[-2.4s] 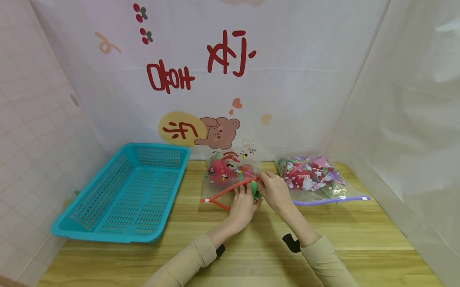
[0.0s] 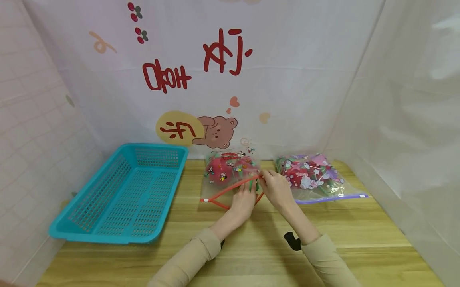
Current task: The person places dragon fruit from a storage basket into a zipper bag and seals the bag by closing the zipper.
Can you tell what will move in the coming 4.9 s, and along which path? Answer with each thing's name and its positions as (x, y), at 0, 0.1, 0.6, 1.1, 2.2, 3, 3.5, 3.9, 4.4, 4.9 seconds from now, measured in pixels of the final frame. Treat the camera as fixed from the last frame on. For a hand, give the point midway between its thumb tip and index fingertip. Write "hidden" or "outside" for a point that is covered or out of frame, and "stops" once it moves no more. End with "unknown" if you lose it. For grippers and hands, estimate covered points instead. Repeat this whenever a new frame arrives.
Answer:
left hand: (257, 189) (258, 188) (257, 185) (257, 185) (238, 200) (209, 205) (204, 205) (196, 206) (198, 200) (198, 200)
right hand: (262, 178) (261, 179) (260, 182) (261, 180) (263, 182) (269, 195) (272, 195) (261, 198) (210, 201) (206, 198)

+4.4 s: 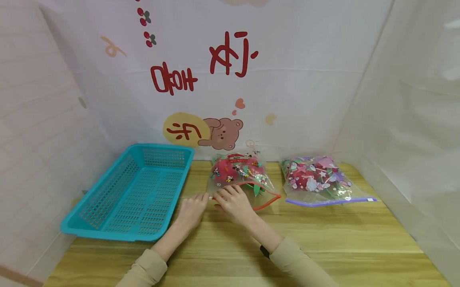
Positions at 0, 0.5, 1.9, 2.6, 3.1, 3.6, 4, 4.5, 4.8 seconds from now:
right hand: (215, 201) (211, 199) (236, 196) (251, 196) (256, 196) (255, 198) (258, 199) (263, 195) (268, 193)

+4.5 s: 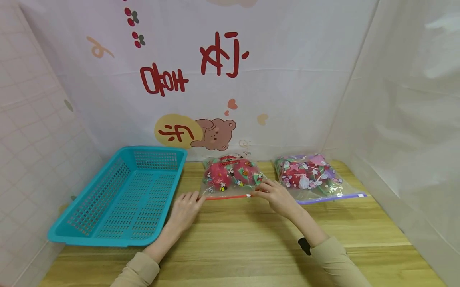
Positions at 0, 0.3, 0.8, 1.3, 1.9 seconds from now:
right hand: (257, 194) (262, 192) (269, 188) (255, 198) (248, 197)

